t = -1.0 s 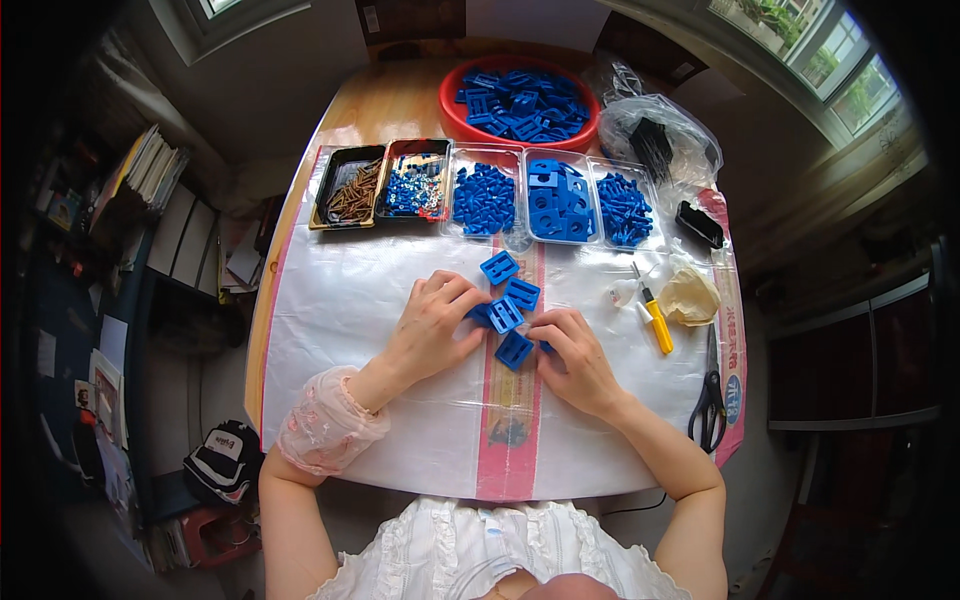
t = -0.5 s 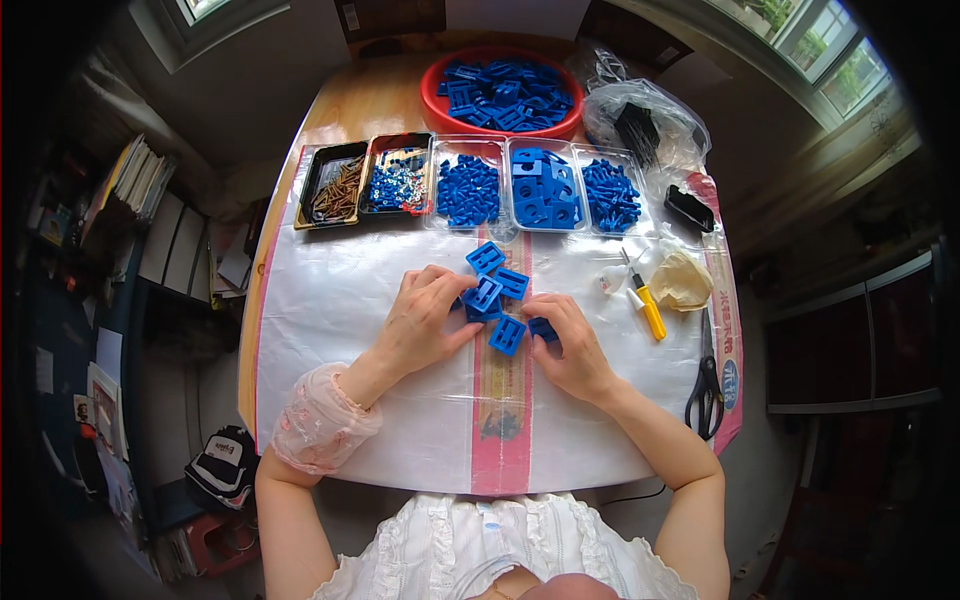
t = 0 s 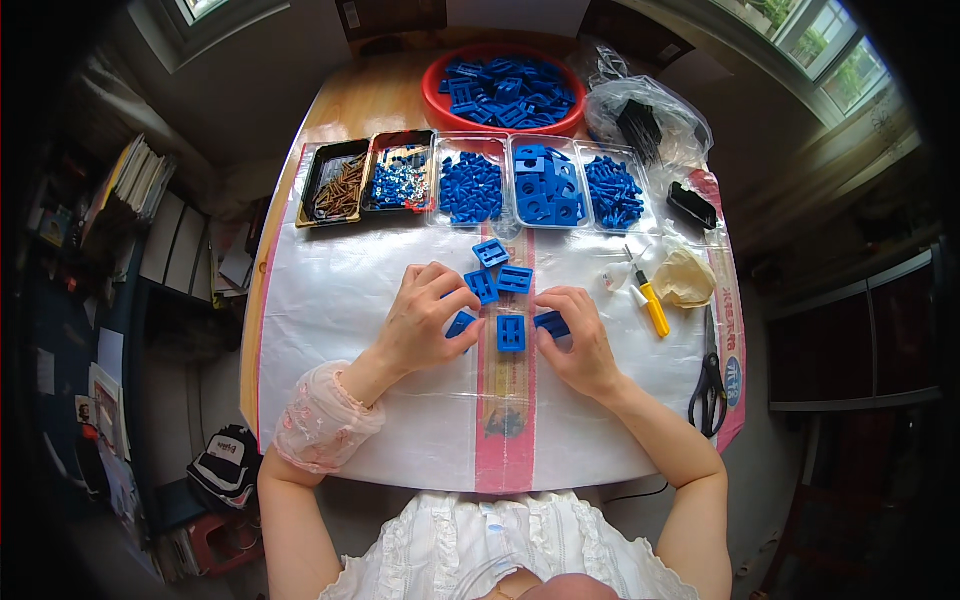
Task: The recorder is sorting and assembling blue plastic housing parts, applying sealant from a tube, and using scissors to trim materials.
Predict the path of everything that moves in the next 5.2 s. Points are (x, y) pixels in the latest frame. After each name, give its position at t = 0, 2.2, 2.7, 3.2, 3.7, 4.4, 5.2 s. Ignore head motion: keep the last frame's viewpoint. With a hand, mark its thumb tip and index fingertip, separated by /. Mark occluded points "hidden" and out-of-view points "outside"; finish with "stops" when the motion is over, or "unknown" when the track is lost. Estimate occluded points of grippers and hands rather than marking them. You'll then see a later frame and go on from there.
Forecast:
blue slotted plastic housing: (480, 285) (446, 293) stops
blue slotted plastic housing: (511, 333) (511, 333) (511, 333) (511, 333) (510, 344) (510, 345) (446, 376)
blue slotted plastic housing: (459, 322) (513, 345) (501, 369) (467, 365) (466, 369) (465, 363) (430, 356)
blue slotted plastic housing: (552, 322) (549, 389) stops
left hand: (477, 324)/(474, 314) (505, 329)/(504, 331) (501, 374)/(505, 359) (466, 375)/(441, 371) (480, 348)/(467, 341) (463, 374)/(468, 346) (427, 378)/(430, 333)
right hand: (549, 329)/(542, 304) (515, 363)/(522, 319) (521, 362)/(521, 345) (514, 350)/(507, 319) (522, 349)/(517, 328) (522, 351)/(518, 328) (479, 380)/(463, 353)

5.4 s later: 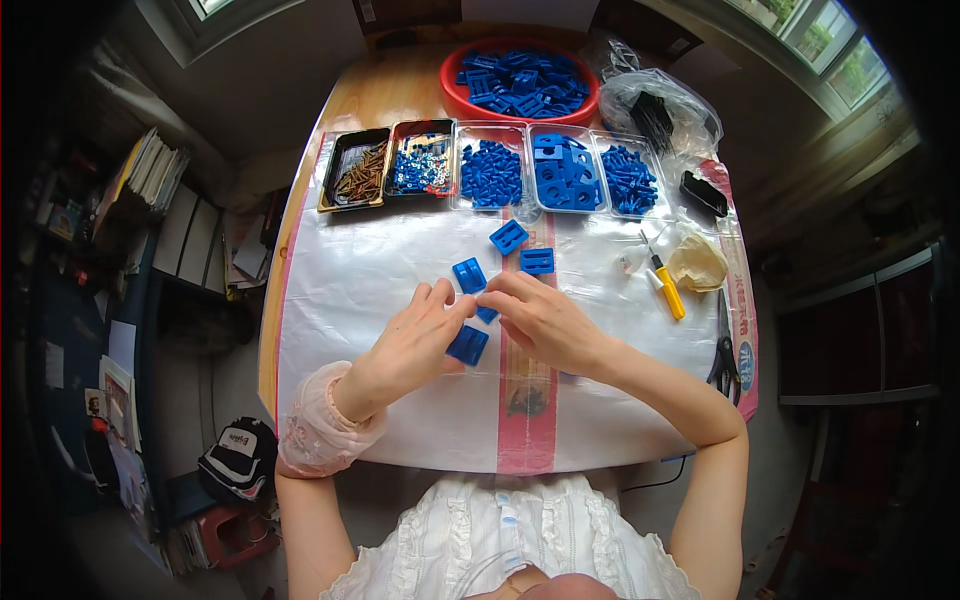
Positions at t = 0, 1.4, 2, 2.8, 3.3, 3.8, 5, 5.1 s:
blue slotted plastic housing: (509, 237) (509, 237) (509, 237) (509, 237) (509, 237) (500, 239) (506, 264) (505, 267)
blue slotted plastic housing: (470, 274) (470, 274) (477, 285) (492, 300) (461, 270) (474, 268) stops
blue slotted plastic housing: (468, 345) (428, 308) hidden hidden hidden hidden (423, 269) (423, 269)
blue slotted plastic housing: (487, 310) (451, 308) (447, 305) (448, 297) (443, 266) (454, 265) hidden hidden
left hand: (453, 363)/(469, 311) (419, 329)/(439, 283) (431, 323)/(443, 284) (433, 312)/(444, 277) (428, 284)/(438, 251) (452, 265)/(459, 218) (499, 273)/(499, 255) (500, 274)/(498, 260)
right hand: (507, 323)/(486, 304) (474, 318)/(464, 291) (485, 302)/(462, 264) (502, 320)/(483, 273) (472, 283)/(457, 253) (510, 248)/(498, 229) (513, 278)/(507, 261) (513, 282)/(508, 266)

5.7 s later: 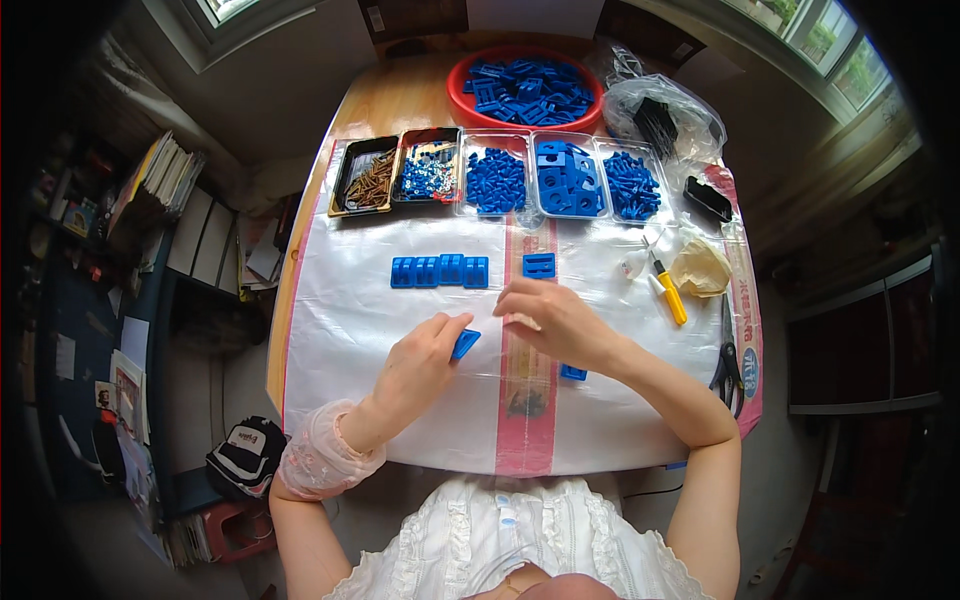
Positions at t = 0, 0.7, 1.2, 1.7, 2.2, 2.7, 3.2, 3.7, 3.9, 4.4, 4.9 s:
blue slotted plastic housing: (463, 343) (453, 328) (448, 328) (442, 327) (437, 326) (441, 311) (431, 304) (432, 314) stops
blue slotted plastic housing: (538, 265) (515, 284) (504, 315) (491, 314) (455, 315) (465, 312) (456, 302) (457, 311) stops
blue slotted plastic housing: (573, 369) (573, 369) (573, 369) (573, 369) (573, 369) (574, 361) (556, 341) (542, 320) (535, 240) hidden hidden
left hand: (457, 347)/(468, 320) (471, 338)/(465, 294) (501, 317)/(503, 303) (486, 309)/(489, 303) (452, 350)/(441, 298) (460, 334)/(471, 296) (470, 348)/(482, 310) (542, 325)/(549, 314) (542, 251)/(537, 246) (509, 95)/(506, 103) (442, 264)/(444, 245)
right hand: (513, 327)/(505, 313) (535, 288)/(523, 271) (514, 313)/(510, 280) (491, 335)/(490, 293) (476, 336)/(468, 308) (581, 380)/(575, 338) (556, 368)/(560, 325) (551, 360)/(559, 319) (561, 341)/(562, 308) (552, 360)/(544, 354) (555, 362)/(545, 356)

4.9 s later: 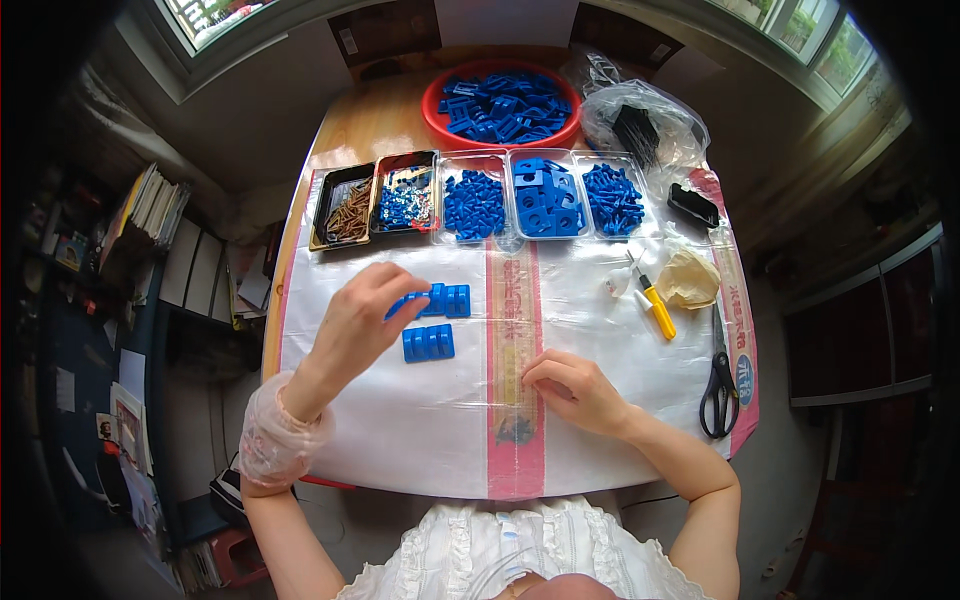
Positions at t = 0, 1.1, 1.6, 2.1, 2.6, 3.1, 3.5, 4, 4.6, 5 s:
blue slotted plastic housing: (415, 345) (415, 345) (415, 345) (402, 328) stops
blue slotted plastic housing: (441, 342) (441, 342) (441, 342) (425, 328) stops
blue slotted plastic housing: (459, 300) (443, 294) (448, 282) stops
blue slotted plastic housing: (414, 303) (397, 296) (401, 287) stops
blue slotted plastic housing: (393, 309) (380, 301) (377, 288) stops
blue square plate with hole: hidden hidden hidden hidden hidden hidden hidden (527, 333) (555, 321) (548, 339)
blue square plate with hole: hidden hidden hidden hidden hidden hidden hidden (518, 311) (527, 332) (528, 333)
blue square plate with hole: hidden hidden hidden hidden hidden hidden hidden (526, 354) (502, 345) (505, 338)
left hand: (422, 298)/(423, 278) (404, 311)/(409, 281) (399, 336)/(397, 300) (410, 346)/(417, 314) (425, 347)/(429, 323) (493, 359)/(503, 348) (500, 361)/(510, 343) (501, 314)/(535, 316) (512, 341)/(522, 308) (515, 352)/(523, 305)
right hand: (543, 387)/(532, 382) (446, 310)/(435, 282) (449, 328)/(441, 302) (436, 342)/(426, 316) (497, 291)/(490, 271) (532, 216)/(546, 184) (530, 207)/(539, 181) (528, 329)/(526, 316) (559, 328)/(552, 321) (561, 340)/(554, 323)

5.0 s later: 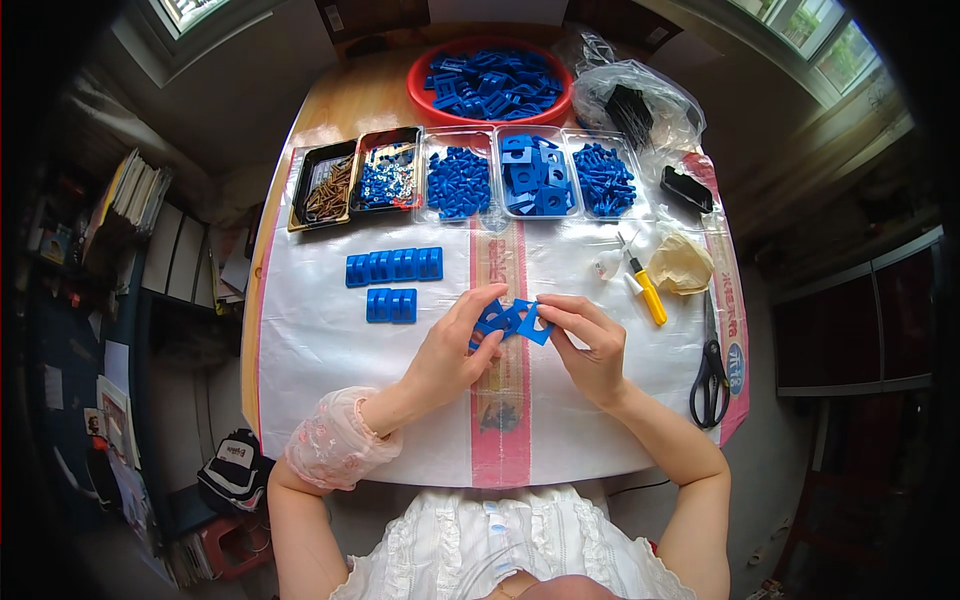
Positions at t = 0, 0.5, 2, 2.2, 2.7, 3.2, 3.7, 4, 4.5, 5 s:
blue square plate with hole: (534, 322) (540, 302) (523, 314) stops
blue square plate with hole: (513, 316) (518, 315) (490, 313) stops
blue square plate with hole: (489, 321) (505, 327) (516, 335) (518, 337) (532, 343) (528, 240) hidden hidden hidden hidden
left hand: (499, 335)/(508, 287) (500, 346)/(515, 301) (501, 331)/(505, 324) (509, 337)/(510, 325) (512, 346)/(517, 343) (518, 349)/(525, 355) (516, 351)/(523, 357) (519, 356)/(526, 361) stops
right hand: (547, 323)/(541, 307) (544, 313)/(541, 285) (527, 342)/(526, 318) (528, 343)/(526, 318) (548, 351)/(550, 347) (554, 246)/(553, 232) (430, 74)/(425, 70) (432, 75)/(429, 74) (485, 107)/(481, 103) (518, 158)/(515, 141)

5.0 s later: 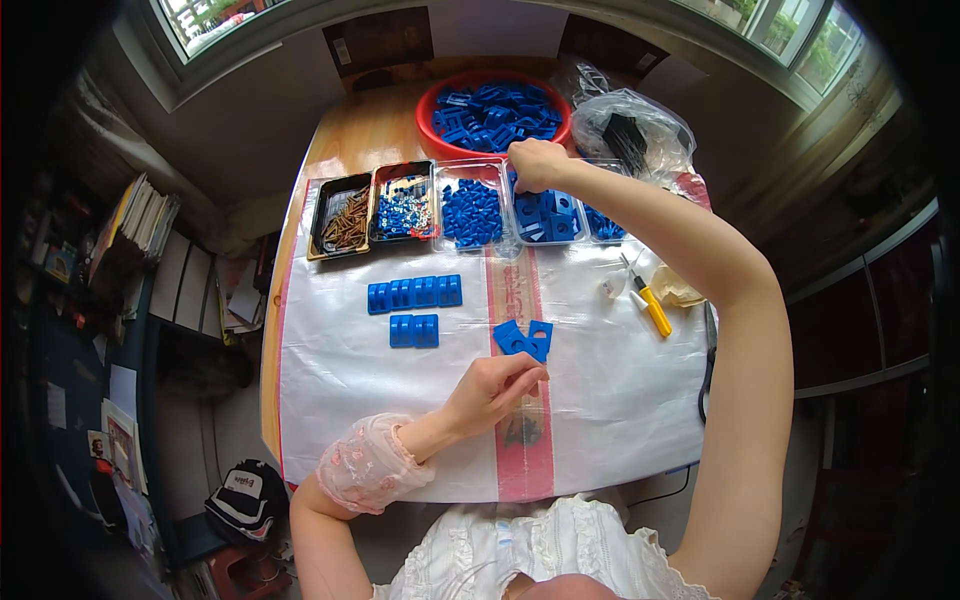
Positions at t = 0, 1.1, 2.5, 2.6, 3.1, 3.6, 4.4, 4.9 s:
blue square plate with hole: (509, 337) (516, 344) (516, 336) (516, 336) (501, 316) (514, 326) (514, 339) (520, 335)
blue square plate with hole: hidden (547, 346) (554, 342) (555, 341) (514, 340) (518, 343) (515, 339) (520, 335)
left hand: (539, 375)/(541, 378) (521, 363)/(517, 316) (513, 358)/(516, 315) (513, 356)/(514, 312) (499, 336)/(491, 295) (512, 346)/(507, 303) (520, 359)/(516, 300) (518, 353)/(506, 305)
right hand: (524, 188)/(520, 171) (552, 334)/(544, 330) (560, 359)/(557, 312) (561, 358)/(555, 316) (552, 346)/(540, 308) (546, 346)/(540, 306) (549, 349)/(554, 333) (542, 343)/(545, 317)

